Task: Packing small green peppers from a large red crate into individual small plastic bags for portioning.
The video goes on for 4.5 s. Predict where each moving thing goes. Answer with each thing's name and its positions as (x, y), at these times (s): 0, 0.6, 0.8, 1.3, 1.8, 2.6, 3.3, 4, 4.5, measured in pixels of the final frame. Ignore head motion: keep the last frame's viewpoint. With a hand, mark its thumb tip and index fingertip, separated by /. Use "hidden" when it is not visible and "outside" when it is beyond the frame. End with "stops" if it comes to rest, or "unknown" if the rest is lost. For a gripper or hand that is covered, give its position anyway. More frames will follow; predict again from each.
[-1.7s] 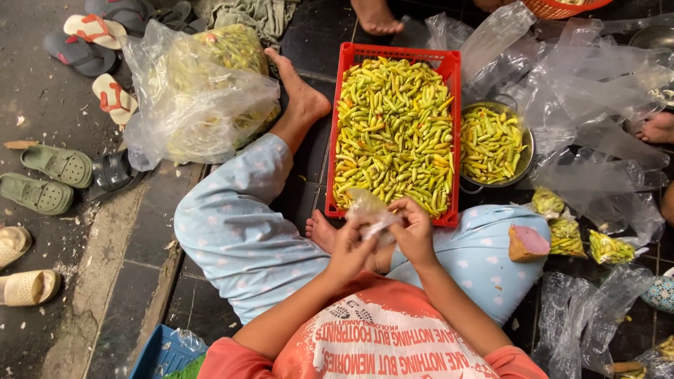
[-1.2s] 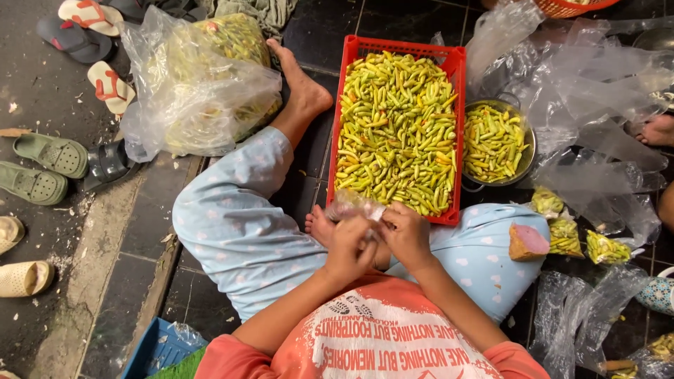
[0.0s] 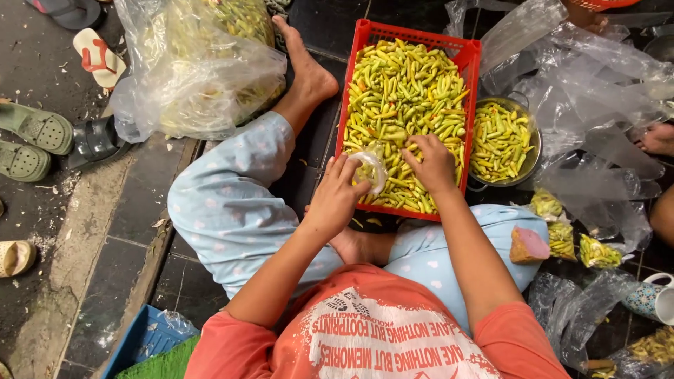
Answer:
small clear plastic bag: (368, 171) (385, 164) (386, 161) (400, 165) (403, 163) (399, 157) (391, 161) (383, 157) (384, 156)
handful of green peppers: hidden (427, 150) (426, 148) (411, 144) hidden hidden hidden hidden hidden
left hand: (363, 191)/(363, 188) (387, 186)/(378, 179) (385, 183)/(383, 174) (399, 183)/(402, 180) (400, 183)/(402, 178) (399, 180)/(399, 178) (388, 180)/(389, 182) (385, 178)/(387, 176) (387, 177)/(389, 174)
right hand: (402, 152)/(408, 141) (444, 125)/(431, 128) (438, 124)/(428, 126) (432, 121)/(418, 135) (424, 141)/(408, 155) (404, 167)/(415, 135) (427, 150)/(434, 147) (397, 154)/(399, 144) (436, 126)/(427, 123)

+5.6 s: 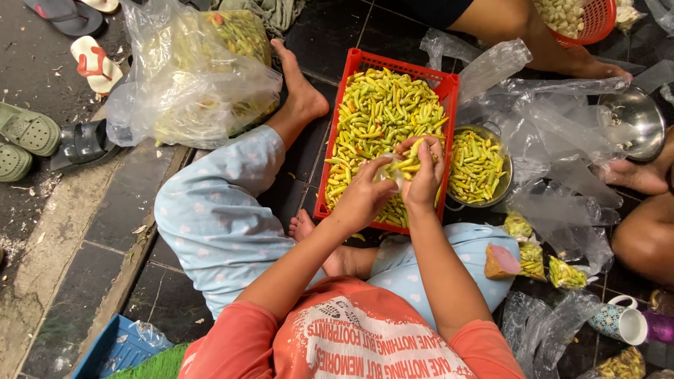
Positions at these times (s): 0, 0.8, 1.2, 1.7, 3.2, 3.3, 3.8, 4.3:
small clear plastic bag: (389, 172) (393, 180) (386, 171) (369, 154) (382, 165) (385, 165) stops
handful of green peppers: hidden hidden hidden hidden (422, 154) (426, 150) (407, 159) (400, 160)
left hand: (394, 192)/(395, 190) (395, 196)/(394, 193) (382, 184)/(383, 185) (372, 173)/(372, 173) (382, 186)/(384, 184) (384, 186)/(387, 184) (389, 185)/(392, 184) (391, 187)/(392, 185)
right hand: (424, 142)/(416, 143) (417, 174)/(387, 176) (419, 155)/(426, 144) (368, 182)/(383, 164) (439, 133)/(422, 135) (449, 130)/(430, 129) (418, 140)/(424, 137) (415, 136)/(412, 138)

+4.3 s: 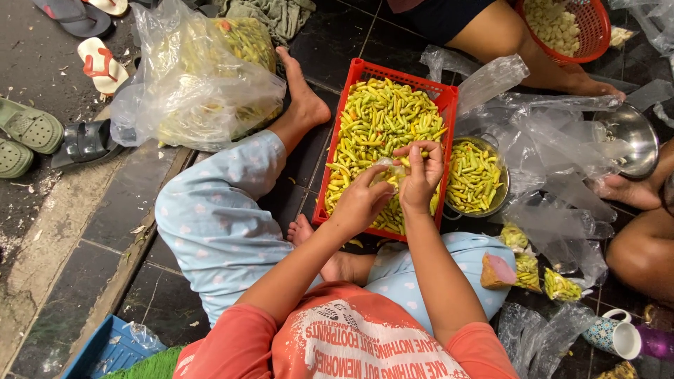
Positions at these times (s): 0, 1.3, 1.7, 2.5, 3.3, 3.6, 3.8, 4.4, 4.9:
small clear plastic bag: (390, 174) (382, 175) (397, 173) (398, 163) (408, 175) (401, 176) (410, 185) (358, 259) (334, 271)
left hand: (390, 195)/(392, 192) (384, 194)/(384, 194) (389, 181)/(387, 181) (395, 180)/(393, 180) (407, 192)/(406, 194) (404, 178)/(408, 178) (416, 203)/(415, 140) (363, 257)/(359, 265) (337, 272)/(334, 273)
right hand: (416, 145)/(412, 147) (391, 170)/(390, 160) (409, 159)/(415, 150) (404, 199)/(401, 191) (411, 171)/(406, 153) (410, 188)/(409, 175) (419, 183)/(419, 193) (591, 179)/(577, 189) (495, 221)/(497, 226)

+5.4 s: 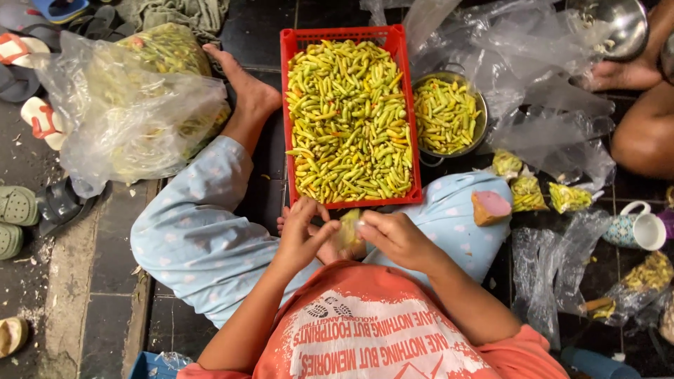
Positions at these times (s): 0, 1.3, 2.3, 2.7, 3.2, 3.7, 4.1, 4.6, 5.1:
small clear plastic bag: (350, 232) (407, 240) (366, 249) (350, 242) (363, 220) (367, 216) (386, 228) (568, 177) (543, 165)
left hand: (340, 226)/(330, 220) (390, 246)/(387, 249) (368, 251)/(365, 249) (354, 240)/(357, 234) (366, 218)/(361, 214) (372, 220)/(369, 220) (356, 221)/(358, 212) (267, 179)/(260, 166) (291, 186)/(285, 165)
right hand: (360, 226)/(363, 239) (397, 245)/(403, 249) (367, 230)/(375, 230) (360, 242)/(359, 232) (369, 217)/(369, 217) (382, 211)/(382, 208) (394, 225)/(390, 228) (570, 196)/(586, 186) (531, 257)/(543, 252)

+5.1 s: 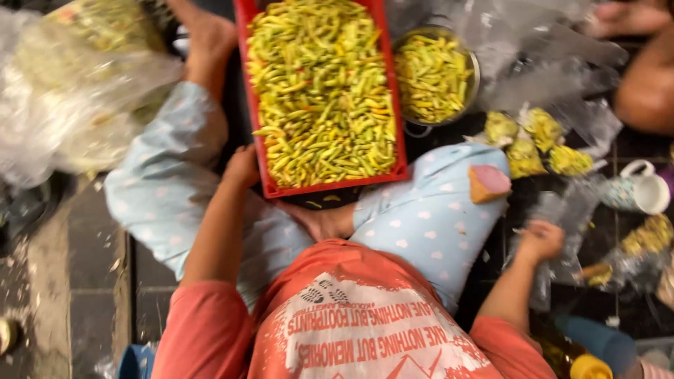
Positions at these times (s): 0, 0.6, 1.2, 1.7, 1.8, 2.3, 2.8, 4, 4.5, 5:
small clear plastic bag: (548, 237) (577, 212) (453, 143) (336, 164) (337, 170) (316, 201) (336, 171) (321, 183) (330, 190) (293, 172)
left hand: (269, 169)/(262, 147) (273, 167)/(263, 154) (274, 132)/(260, 119) (354, 204)/(345, 202) (360, 223)/(347, 204) (342, 208)/(343, 209) (331, 196)/(327, 194) (325, 204)/(334, 205) (320, 218)/(327, 211) (295, 200)/(297, 188)
right hand: (524, 227)/(536, 222) (614, 194)/(626, 195) (420, 163)/(426, 164) (334, 213)/(349, 208) (347, 193)/(361, 199) (354, 186)/(352, 174) (347, 205)/(361, 193) (341, 196)/(333, 192) (331, 193)/(324, 185) (288, 108)/(309, 91)

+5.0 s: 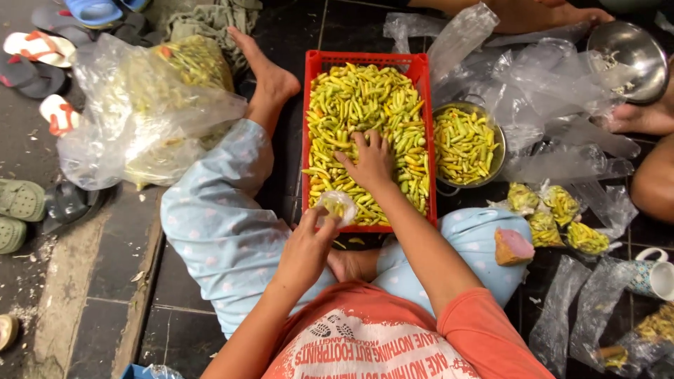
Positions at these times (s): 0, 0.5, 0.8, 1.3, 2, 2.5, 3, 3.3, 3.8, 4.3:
small clear plastic bag: (335, 207) (335, 202) (351, 197) (364, 186) (367, 177) (364, 179) (354, 176) (336, 159) (339, 170) (355, 170)
handful of green peppers: hidden hidden (393, 155) (400, 151) (374, 174) hidden hidden hidden hidden hidden
left hand: (333, 234)/(337, 222) (327, 223)/(336, 216) (344, 217)/(348, 212) (360, 203)/(364, 198) (371, 201)/(370, 198) (366, 203)/(368, 197) (354, 197)/(356, 194) (339, 181)/(337, 177) (342, 190)/(340, 186) (358, 189)/(354, 185)
right hand: (335, 150)/(354, 138) (376, 140)/(373, 139) (403, 133)/(389, 136) (416, 128)/(397, 131) (393, 148)/(373, 148) (370, 181)/(373, 171) (364, 169)/(367, 152) (350, 192)/(358, 168) (363, 154)/(368, 150) (406, 132)/(386, 136)

